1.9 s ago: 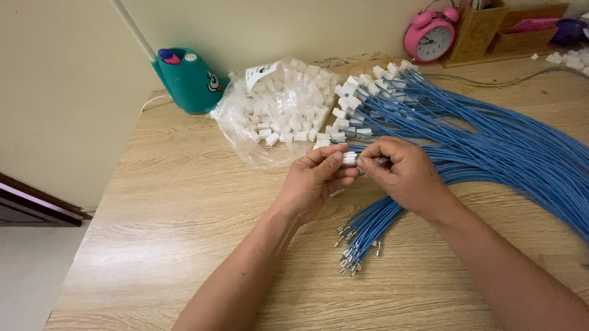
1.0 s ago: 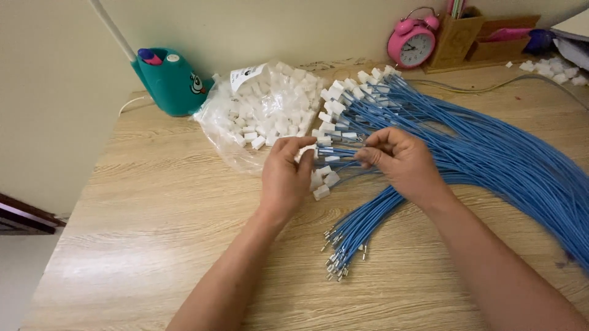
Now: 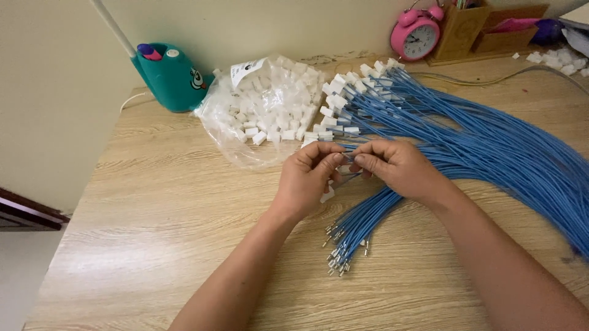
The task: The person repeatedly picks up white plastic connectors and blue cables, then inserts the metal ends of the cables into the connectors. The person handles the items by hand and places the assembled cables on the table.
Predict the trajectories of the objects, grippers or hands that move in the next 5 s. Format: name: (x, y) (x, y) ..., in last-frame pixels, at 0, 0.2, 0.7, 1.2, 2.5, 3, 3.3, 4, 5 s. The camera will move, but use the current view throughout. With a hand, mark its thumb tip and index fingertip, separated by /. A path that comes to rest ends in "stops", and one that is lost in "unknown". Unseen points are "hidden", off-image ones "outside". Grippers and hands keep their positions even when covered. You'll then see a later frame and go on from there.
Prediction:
white plastic connector: hidden hidden hidden hidden (272, 128) (337, 149) stops
blue cable with metal tip: (352, 156) (354, 154) (355, 153) (360, 151) (362, 148) (362, 152) (356, 153) stops
left hand: (341, 155)/(343, 152) (338, 153)/(342, 148) (337, 155)/(340, 156) (334, 219)/(326, 222) (276, 129)/(280, 106) (330, 144)/(334, 139) (329, 144)/(331, 138) (329, 146)/(331, 140) (332, 151)/(330, 141)
right hand: (357, 154)/(350, 159) (358, 149)/(352, 154) (353, 156)/(357, 154) (356, 156)/(355, 155) (363, 147)/(358, 148) (362, 146)/(358, 150) (358, 156)/(358, 157) stops

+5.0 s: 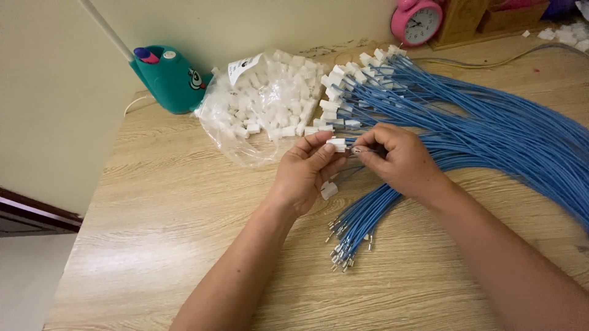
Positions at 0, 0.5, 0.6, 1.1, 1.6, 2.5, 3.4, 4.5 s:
blue cable with metal tip: hidden hidden hidden (375, 138) (388, 120) (360, 148) stops
left hand: (332, 146)/(330, 135) (338, 140)/(336, 131) (320, 132)/(315, 116) (264, 138)/(266, 140) (255, 137)/(256, 114) (327, 137)/(330, 134) (329, 141)/(327, 128) (333, 144)/(341, 133)
right hand: (360, 149)/(357, 151) (358, 142)/(352, 143) (356, 138)/(355, 138) (359, 144)/(357, 135) (383, 129)/(383, 126) (363, 150)/(363, 152) (365, 144)/(364, 143) (367, 147)/(366, 143)

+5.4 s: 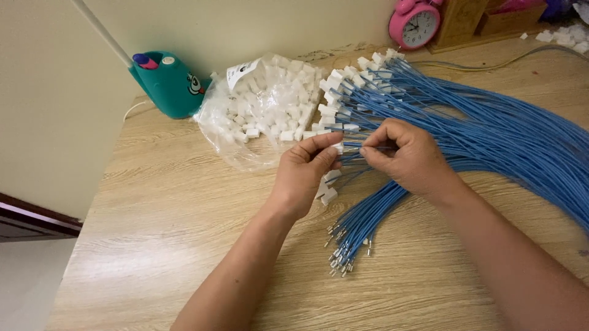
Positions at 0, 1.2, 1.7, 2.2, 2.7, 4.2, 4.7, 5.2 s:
white plastic connector: (338, 148) (343, 156) (322, 166) (322, 166) (322, 166) hidden hidden hidden
blue cable with metal tip: (359, 150) (357, 156) (351, 160) (351, 160) hidden hidden hidden hidden
blue cable with metal tip: hidden hidden hidden hidden (352, 173) (367, 160) (361, 165) (360, 169)
left hand: (335, 149)/(340, 136) (342, 156)/(342, 145) (274, 136)/(285, 125) (274, 147)/(268, 136) (274, 143)/(271, 135) (353, 149)/(356, 149) (344, 165)/(352, 159) (346, 164)/(354, 162)
right hand: (364, 150)/(367, 148) (358, 154)/(358, 157) (369, 185)/(363, 177) (352, 214)/(347, 207) (360, 174)/(360, 167) (371, 165)/(372, 167) (370, 168)/(373, 167) (361, 172)/(361, 169)

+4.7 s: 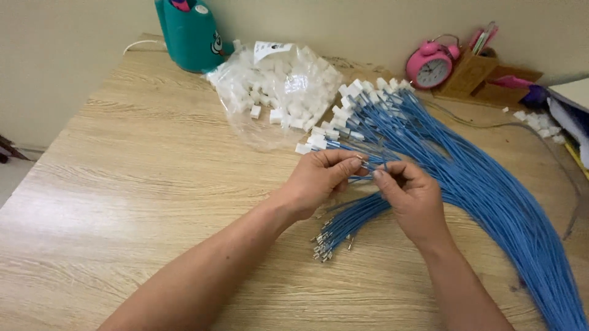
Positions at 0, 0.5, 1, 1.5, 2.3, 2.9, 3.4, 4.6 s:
white plastic connector: hidden hidden (354, 167) (356, 158) (358, 164) (358, 163) (365, 168) (327, 162)
blue cable with metal tip: (371, 166) (370, 169) (379, 164) (379, 169) (377, 172) (377, 173) (378, 174) (355, 165)
left hand: (359, 162)/(365, 159) (360, 162)/(366, 162) (354, 160)/(358, 141) (350, 157)/(359, 146) (352, 167)/(363, 149) (351, 166)/(361, 150) (357, 168)/(366, 154) (313, 143)/(321, 132)
right hand: (378, 172)/(378, 172) (371, 172)/(370, 170) (387, 164)/(381, 178) (387, 168)/(382, 182) (385, 169)/(383, 189) (383, 177)/(383, 186) (379, 174)/(377, 181) (382, 167)/(379, 170)

